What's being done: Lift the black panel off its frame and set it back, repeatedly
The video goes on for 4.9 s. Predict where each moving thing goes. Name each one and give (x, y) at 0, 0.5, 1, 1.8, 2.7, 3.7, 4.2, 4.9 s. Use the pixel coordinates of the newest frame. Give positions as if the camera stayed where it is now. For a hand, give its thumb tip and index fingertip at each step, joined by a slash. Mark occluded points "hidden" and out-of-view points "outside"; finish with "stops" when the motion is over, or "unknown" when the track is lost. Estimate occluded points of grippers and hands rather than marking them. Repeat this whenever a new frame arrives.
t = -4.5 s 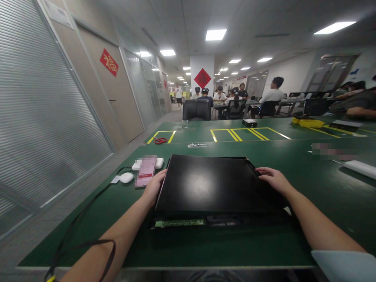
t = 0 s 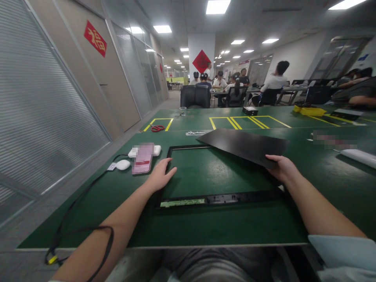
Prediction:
flat black rectangular panel: (244, 145) (225, 155) (223, 155) (214, 148) (213, 163) (216, 160) stops
left hand: (175, 169)/(173, 160) (168, 159)/(169, 155) (171, 161)/(170, 156) (167, 157)/(166, 149) (176, 169)/(170, 151) (179, 161)/(175, 150) stops
right hand: (264, 158)/(265, 152) (263, 163)/(261, 154) (265, 164)/(264, 154) (259, 166)/(258, 152) (256, 166)/(255, 153) (258, 165)/(256, 157) (256, 165)/(255, 153) (256, 164)/(254, 151)

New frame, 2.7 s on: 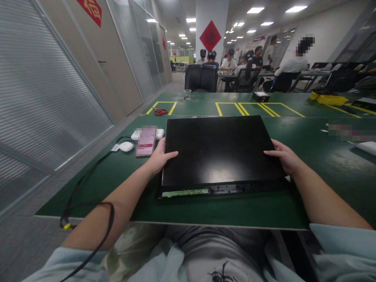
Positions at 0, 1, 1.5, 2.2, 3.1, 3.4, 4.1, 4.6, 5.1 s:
left hand: (179, 153)/(173, 134) (182, 145)/(178, 134) stops
right hand: (263, 154)/(263, 141) (264, 154)/(263, 145) (263, 153)/(262, 141) (263, 153)/(262, 139) (263, 153)/(262, 140) (264, 151)/(266, 140) (261, 154)/(263, 146) stops

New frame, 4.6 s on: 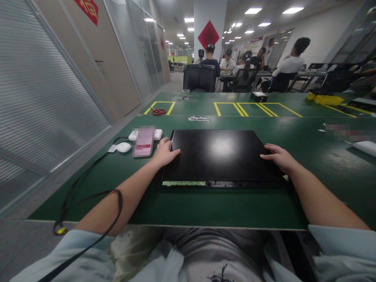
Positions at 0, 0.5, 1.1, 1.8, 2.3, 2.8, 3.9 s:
left hand: (179, 151)/(174, 145) (179, 152)/(178, 146) (178, 152)/(178, 146) (175, 152)/(171, 142) (172, 152)/(170, 145) (169, 149)/(174, 148) (175, 142)/(174, 139)
right hand: (259, 155)/(260, 149) (259, 154)/(261, 148) (260, 152)/(260, 140) (262, 155)/(259, 147) (262, 154)/(260, 145) (261, 155)/(257, 149) (262, 155)/(258, 149)

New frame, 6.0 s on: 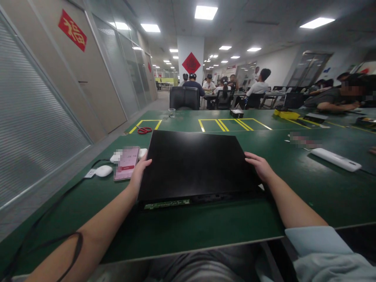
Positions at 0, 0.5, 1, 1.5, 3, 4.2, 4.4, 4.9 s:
flat black rectangular panel: (198, 163) (209, 160) (259, 142) (273, 147) (265, 148) (215, 152) (207, 155) (189, 160)
left hand: (154, 160)/(156, 150) (158, 160)/(161, 157) (164, 173)/(166, 168) (164, 175)/(167, 169) (163, 176)/(166, 169) (141, 151)/(157, 153) (144, 154)/(158, 153) (136, 157)/(140, 154)
right hand: (245, 159)/(243, 155) (262, 155)/(248, 149) (269, 153)/(280, 147) (277, 158)/(294, 158) (268, 158)/(280, 163) (255, 155)/(254, 151) (251, 156)/(247, 151) (243, 157)/(238, 152)

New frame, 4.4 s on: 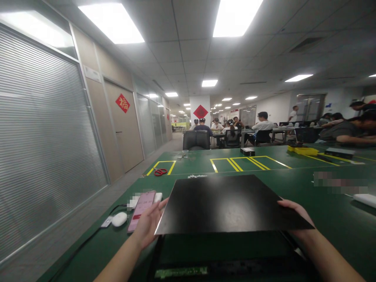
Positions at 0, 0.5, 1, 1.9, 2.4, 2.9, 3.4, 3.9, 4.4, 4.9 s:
flat black rectangular panel: (224, 202) (206, 208) (207, 211) (214, 214) (216, 214) stops
left hand: (162, 201)/(174, 199) (154, 204)/(158, 200) (157, 207)/(162, 199) (167, 208)/(165, 202) (170, 208)/(168, 204) (172, 209)/(170, 205) stops
right hand: (275, 204)/(268, 196) (265, 204)/(259, 198) (266, 205)/(262, 199) (269, 202)/(268, 202) (271, 203)/(271, 203) (273, 208)/(270, 206) (273, 209)/(270, 208) stops

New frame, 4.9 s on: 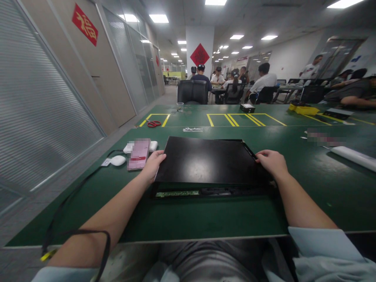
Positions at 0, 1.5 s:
left hand: (167, 155)/(165, 152) (169, 162)/(168, 159)

